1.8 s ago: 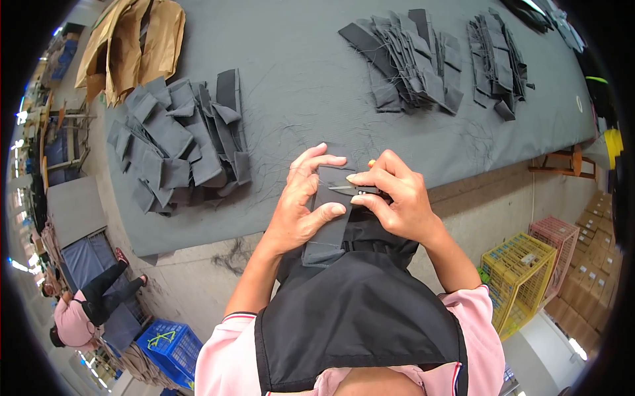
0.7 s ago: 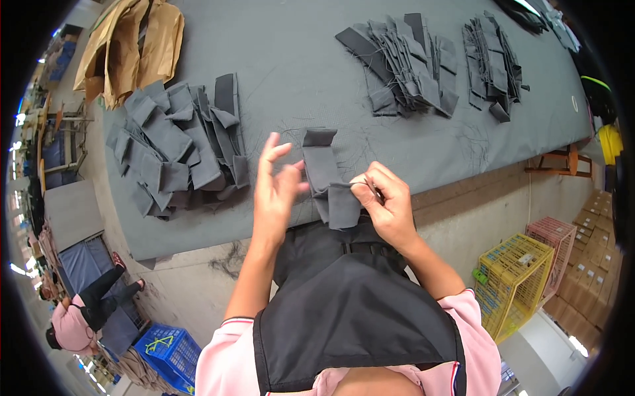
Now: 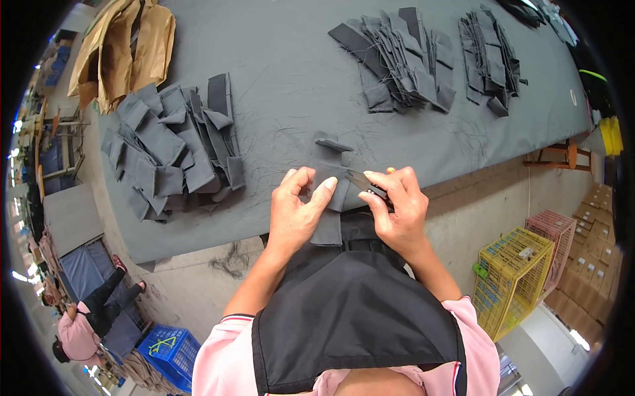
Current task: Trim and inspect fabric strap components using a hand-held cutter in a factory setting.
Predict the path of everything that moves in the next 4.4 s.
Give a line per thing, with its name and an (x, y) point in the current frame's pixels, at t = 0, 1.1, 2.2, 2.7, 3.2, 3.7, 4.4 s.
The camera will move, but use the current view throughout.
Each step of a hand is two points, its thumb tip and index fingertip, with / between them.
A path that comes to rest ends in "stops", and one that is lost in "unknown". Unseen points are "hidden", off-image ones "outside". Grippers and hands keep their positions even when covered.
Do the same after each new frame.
black thread snips with orange cord: (369, 186) (358, 207) (351, 160) (343, 184) (388, 171) (363, 197) (363, 200)
gray fabric strap: (331, 193) (329, 197) (323, 163) (321, 174) (321, 177) (316, 185) (317, 191)
left hand: (332, 184)/(318, 188) (328, 182)/(314, 197) (326, 153)/(317, 153) (319, 156)/(313, 158) (318, 154)/(318, 156) (314, 159)/(317, 156) (315, 160)/(316, 169)
right hand: (363, 191)/(372, 174) (348, 204)/(343, 179) (344, 161)/(348, 164) (344, 188)/(347, 178) (359, 181)/(357, 179) (353, 202)/(360, 182) (360, 200)/(361, 187)

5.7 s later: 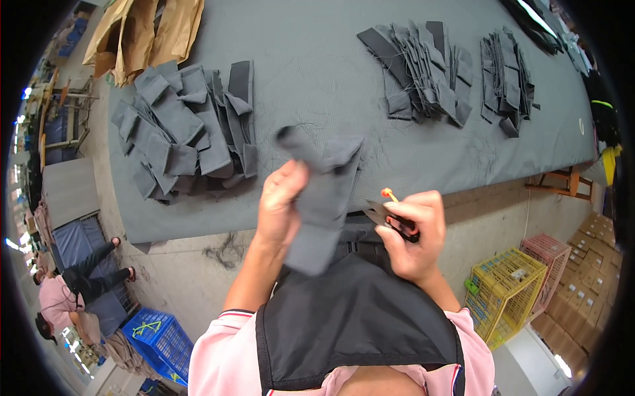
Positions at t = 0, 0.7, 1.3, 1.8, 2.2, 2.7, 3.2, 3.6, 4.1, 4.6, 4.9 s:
black thread snips with orange cord: (391, 220) (380, 161) (399, 155) (430, 166) (402, 151) (462, 98) (491, 102) (480, 96) (469, 81) (460, 69) (507, 103)
gray fabric strap: (322, 203) (342, 184) (348, 184) (343, 177) (379, 162) (467, 68) (462, 48) (251, 75) (227, 99) (194, 106) (196, 117)
gray fabric strap: hidden hidden hidden hidden hidden hidden hidden hidden (435, 59) (445, 61) (488, 96)
left hand: (300, 166)/(308, 181) (307, 189)/(322, 195) (302, 190)/(322, 198) (304, 189)/(320, 197) (342, 214)/(348, 189) (175, 147)/(170, 126) (407, 85)/(398, 65) (280, 74)/(226, 43) (220, 155)/(227, 128) (219, 150)/(211, 126) (288, 147)/(272, 118)
right hand: (371, 222)/(388, 203) (364, 163)/(362, 162) (377, 151)/(377, 153) (411, 166)/(407, 178) (386, 145)/(396, 156) (451, 91)/(467, 88) (474, 97)/(480, 94) (459, 88)/(453, 79) (423, 74)/(441, 54) (458, 75)/(460, 62) (498, 103)/(503, 83)

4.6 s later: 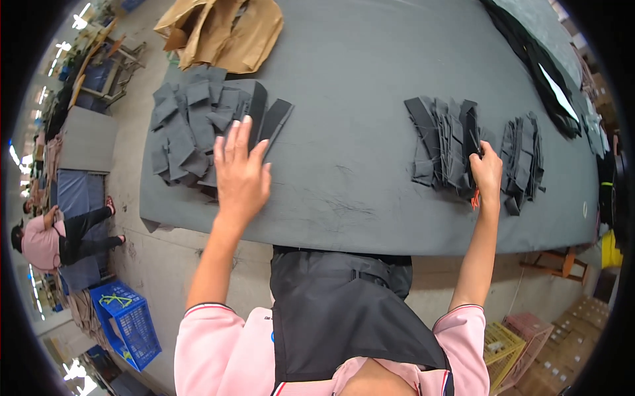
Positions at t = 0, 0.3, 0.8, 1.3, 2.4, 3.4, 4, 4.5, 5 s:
black thread snips with orange cord: (481, 150) (513, 186) (522, 252) (500, 278) (502, 310) (499, 275) (405, 235) (406, 216) (386, 214)
gray fabric strap: (471, 141) (499, 178) (512, 236) (494, 265) (496, 299) (489, 265) (394, 221) (378, 204) (383, 201)
left hand: (265, 166)/(266, 144) (322, 184)/(318, 154) (393, 170)/(399, 140) (427, 249)/(439, 221) (419, 256)/(444, 244) (404, 326)/(419, 316) (396, 224)/(388, 194) (370, 202)/(369, 182) (375, 211)/(384, 188)
right hand: (478, 156)/(483, 143) (505, 186)/(514, 168) (511, 245)/(522, 229) (493, 275)/(504, 261) (496, 306)/(507, 293) (486, 273)/(497, 255) (392, 237)/(399, 217) (384, 217)/(387, 204) (378, 209)/(390, 197)

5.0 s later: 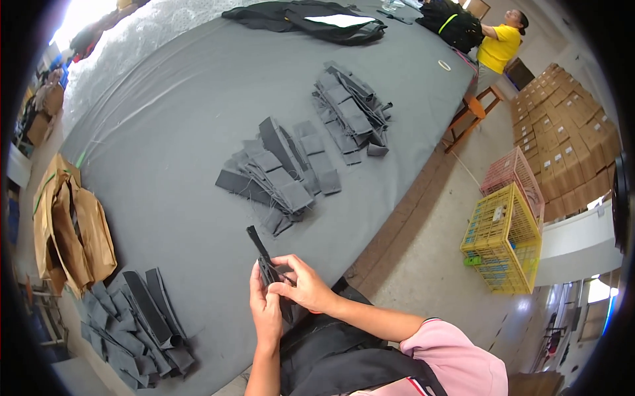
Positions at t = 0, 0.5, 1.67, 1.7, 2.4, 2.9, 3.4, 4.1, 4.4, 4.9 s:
black thread snips with orange cord: (282, 277) (288, 275) (295, 293) (295, 293) (296, 294) (296, 294) (300, 298) (298, 307) stops
gray fabric strap: (269, 272) (273, 278) (285, 306) (286, 306) (286, 306) (287, 306) (288, 315) (288, 320) stops
left hand: (272, 286)/(261, 262) (280, 285)/(261, 264) (261, 281)/(279, 290) (263, 280)/(280, 290) (262, 282)/(277, 295) (263, 283)/(274, 296) (264, 282)/(282, 295) (270, 287)/(285, 299) stops
right hand: (272, 283)/(273, 262) (282, 279)/(276, 261) (306, 295)/(293, 283) (306, 295)/(292, 283) (305, 298)/(296, 286) (304, 300)/(295, 287) (309, 301)/(299, 292) (308, 306)/(296, 300) stops

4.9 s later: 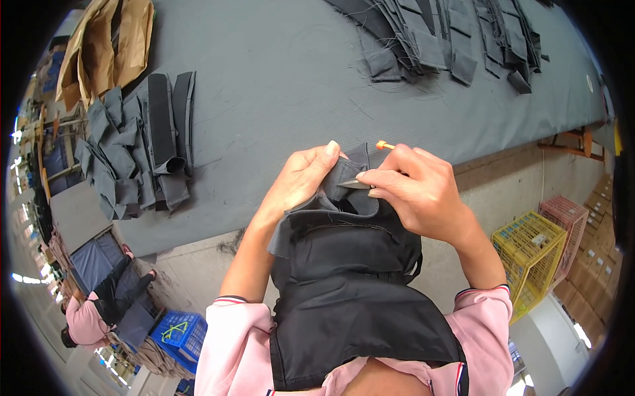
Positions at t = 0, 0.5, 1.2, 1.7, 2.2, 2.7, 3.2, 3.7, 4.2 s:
black thread snips with orange cord: (359, 183) (357, 190) (378, 197) (383, 168) (385, 180) (382, 182) (382, 186) (395, 177) (359, 195)
gray fabric strap: (332, 194) (336, 191) (348, 160) (344, 145) (353, 147) (357, 147) (361, 151) (344, 148) (323, 136)
left hand: (336, 141)/(346, 167) (332, 143)/(347, 169) (346, 162)/(343, 140) (349, 188)/(326, 139) (348, 192)/(336, 141) (350, 192)/(338, 142) (353, 196)/(350, 147) (356, 166)/(345, 136) (296, 128)/(345, 126)
right hand: (376, 194)/(368, 178) (374, 199)/(373, 187) (381, 198)/(374, 170) (377, 177)/(379, 155) (393, 187)/(393, 171) (389, 193)/(390, 173) (390, 199)/(392, 178) (367, 176)/(375, 152) (343, 203)/(354, 184)

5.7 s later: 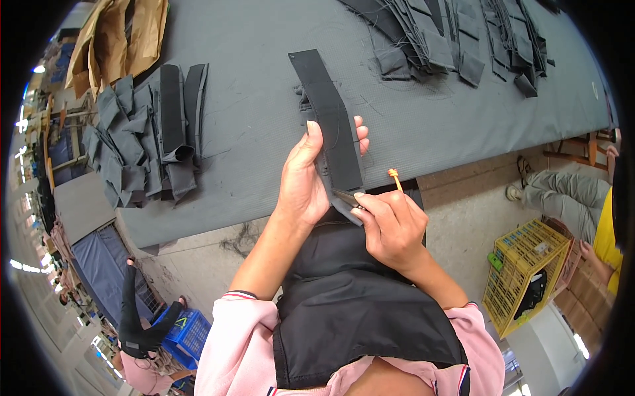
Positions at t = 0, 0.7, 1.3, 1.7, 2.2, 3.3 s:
black thread snips with orange cord: (355, 202) (367, 204) (363, 172) (397, 182) (392, 181) (371, 179)
gray fabric strap: (329, 134) (332, 134) (337, 130) (337, 133) (345, 145) (338, 159)
left hand: (305, 121)/(346, 118) (308, 122)/(345, 119) (318, 129)/(354, 120) (313, 132)/(341, 127) (320, 134)/(351, 135) (327, 152)/(348, 149)
right hand: (357, 209)/(362, 195) (365, 208)/(372, 194) (364, 177)/(370, 163) (388, 186)/(397, 172) (384, 185)/(395, 171) (353, 195)/(365, 180)

